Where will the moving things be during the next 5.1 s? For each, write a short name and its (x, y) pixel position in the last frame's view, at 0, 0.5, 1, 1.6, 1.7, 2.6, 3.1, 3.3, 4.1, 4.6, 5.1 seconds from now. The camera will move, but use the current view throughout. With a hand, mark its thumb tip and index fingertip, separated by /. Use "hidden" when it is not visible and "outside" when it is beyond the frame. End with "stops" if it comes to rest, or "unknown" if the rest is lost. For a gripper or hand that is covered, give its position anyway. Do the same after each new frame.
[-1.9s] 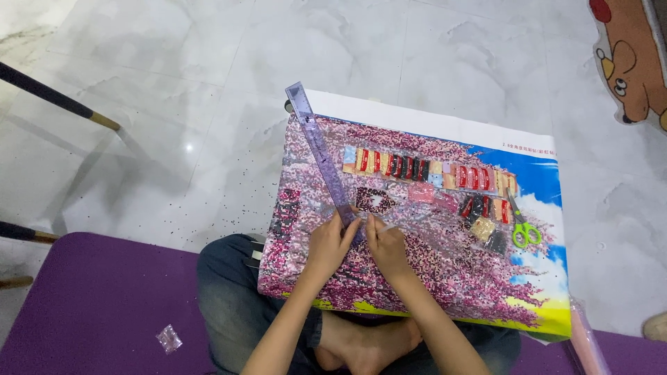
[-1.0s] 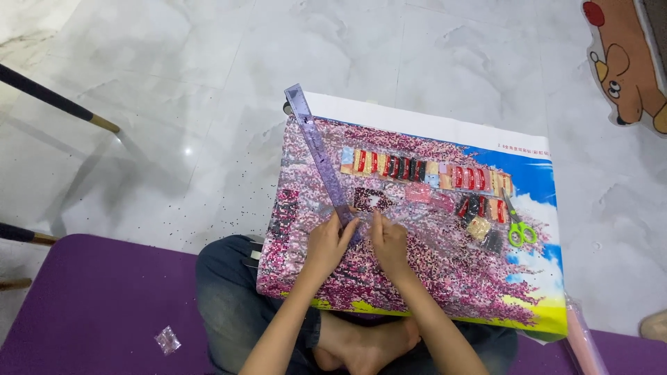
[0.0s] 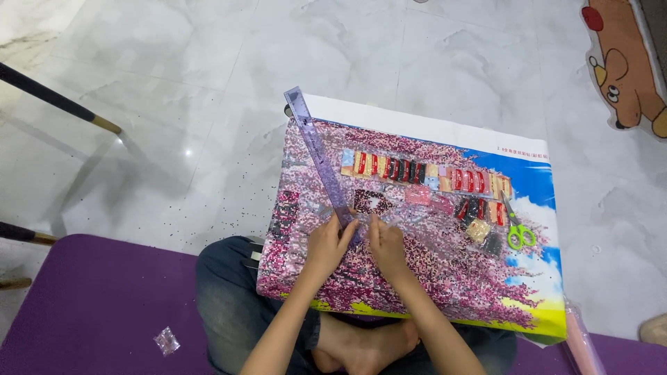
translucent purple ruler: (324, 167) (312, 172) (336, 197) (338, 195) (339, 194) (342, 191) (330, 192) (309, 204) (297, 180) stops
thin diamond painting pen: (386, 224) (388, 225) (403, 228) (400, 197) (399, 196) (402, 194) (417, 195) (422, 209) (411, 192) (404, 192) (422, 195)
left hand: (354, 221)/(352, 215) (348, 222)/(351, 222) (354, 256)/(353, 251) (353, 259)/(359, 243) (353, 258)/(359, 243) (354, 256)/(353, 248) (350, 255)/(360, 241) (344, 252)/(353, 246) (341, 220)/(341, 216) stops
right hand: (370, 218)/(368, 240) (376, 216)/(370, 239) (408, 209)/(387, 225) (385, 181)/(379, 196) (381, 183)/(377, 201) (388, 180)/(381, 200) (405, 180)/(394, 198) (408, 196)/(405, 210) (392, 177)/(387, 195) (380, 181)/(382, 198) (412, 176)/(396, 193)

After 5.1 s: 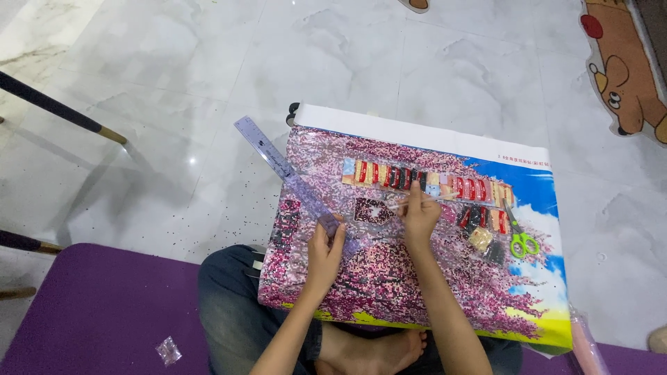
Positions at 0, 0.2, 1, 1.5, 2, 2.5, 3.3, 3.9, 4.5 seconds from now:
thin diamond painting pen: (425, 202) (423, 209) (412, 196) (406, 195) (406, 195) (411, 195) (405, 197) (410, 197) (403, 194)
right hand: (415, 183)/(399, 200) (419, 189)/(404, 207) (394, 182)/(390, 202) (388, 182)/(387, 203) (387, 183)/(387, 203) (391, 183)/(387, 203) (384, 187)/(385, 206) (392, 185)/(388, 203) (389, 182)/(382, 202)

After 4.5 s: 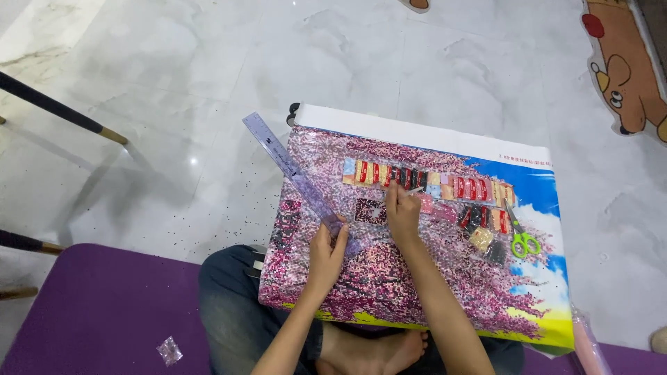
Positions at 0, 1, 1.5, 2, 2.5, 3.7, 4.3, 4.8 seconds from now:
translucent purple ruler: (302, 185) (310, 180) (320, 178) (320, 178) (319, 178) (316, 182) (291, 189) (293, 189)
thin diamond painting pen: (404, 195) (400, 229) (392, 235) (392, 233) (392, 233) (412, 239) (392, 275) (384, 283)
right hand: (389, 183)/(383, 203) (386, 216)/(380, 240) (371, 224)/(372, 247) (375, 226)/(370, 244) (374, 227)/(371, 245) (390, 230)/(385, 243) (383, 253)/(373, 260) (374, 258)/(368, 254)

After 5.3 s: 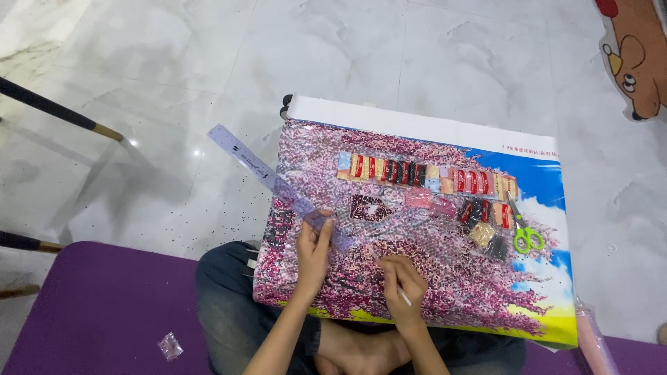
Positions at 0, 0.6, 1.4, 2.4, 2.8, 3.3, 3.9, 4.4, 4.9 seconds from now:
translucent purple ruler: (280, 187) (277, 184) (278, 183) (427, 229) (499, 332) (482, 347) (477, 340) (473, 342) (414, 306)
thin diamond painting pen: (396, 284) (377, 283) (376, 275) (439, 304) (498, 361) (485, 370) (481, 364) (477, 363) (431, 361)
left hand: (329, 222)/(333, 212) (326, 218)/(330, 210) (328, 219)/(331, 210) (398, 297)/(396, 290) (350, 264)/(352, 261) (357, 238)/(361, 231) (367, 235)/(358, 240) (369, 239)/(359, 235) (394, 361)/(404, 340)
right hand: (380, 263)/(377, 261) (369, 262)/(368, 264) (366, 259)/(366, 250) (430, 286)/(428, 255) (489, 348)/(487, 335) (477, 358)/(472, 344) (472, 354)/(466, 340) (470, 354)/(463, 340) (423, 330)/(410, 309)

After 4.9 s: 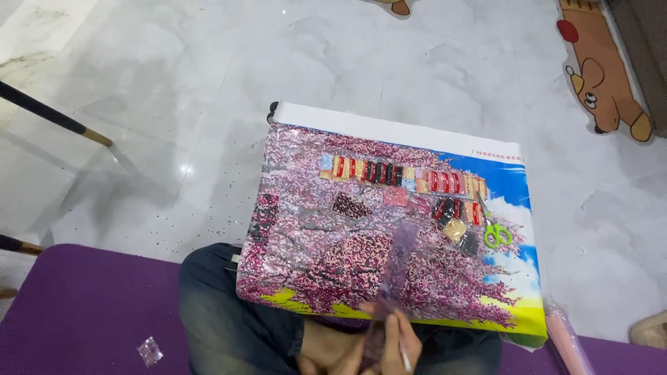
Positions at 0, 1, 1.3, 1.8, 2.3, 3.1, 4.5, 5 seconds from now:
translucent purple ruler: (388, 297) (280, 160) (274, 162) (284, 162) (311, 163) (317, 162) (320, 162) (299, 160)
thin diamond painting pen: (402, 349) (381, 187) (396, 187) (390, 204) (373, 221) (371, 220) (366, 223) (389, 218)
left hand: (368, 350)/(378, 331) (319, 200)/(328, 212) (328, 204)/(329, 213) (329, 207)/(332, 215) (337, 214)/(326, 234) (338, 215)/(329, 232) (337, 215)/(332, 228) (337, 209)/(331, 227)
right hand: (395, 319)/(385, 300) (365, 175)/(359, 194) (390, 169)/(373, 191) (399, 181)/(378, 203) (357, 210)/(350, 235) (357, 211)/(349, 235) (348, 215)/(347, 238) (384, 203)/(367, 219)

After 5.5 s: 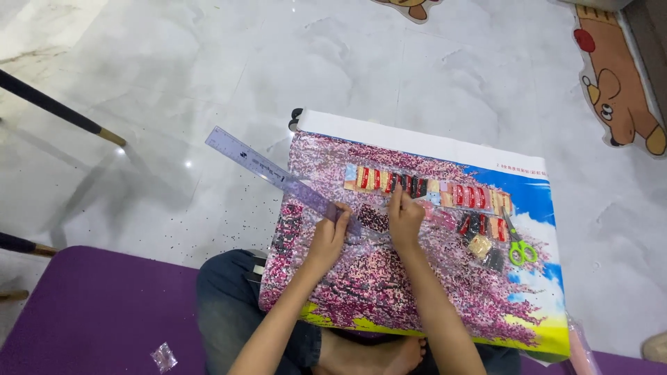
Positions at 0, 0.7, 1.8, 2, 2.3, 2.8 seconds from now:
translucent purple ruler: (285, 182) (298, 175) (335, 176) stops
thin diamond painting pen: (409, 204) (415, 205) (397, 240) (388, 244) (400, 237) (395, 237)
left hand: (347, 212)/(353, 215) (354, 216)/(357, 221) (363, 228)/(361, 236) stops
right hand: (396, 187)/(388, 210) (407, 187)/(392, 208) (379, 229)/(375, 250) (371, 232)/(370, 249) (382, 228)/(376, 248) (377, 229)/(374, 251)

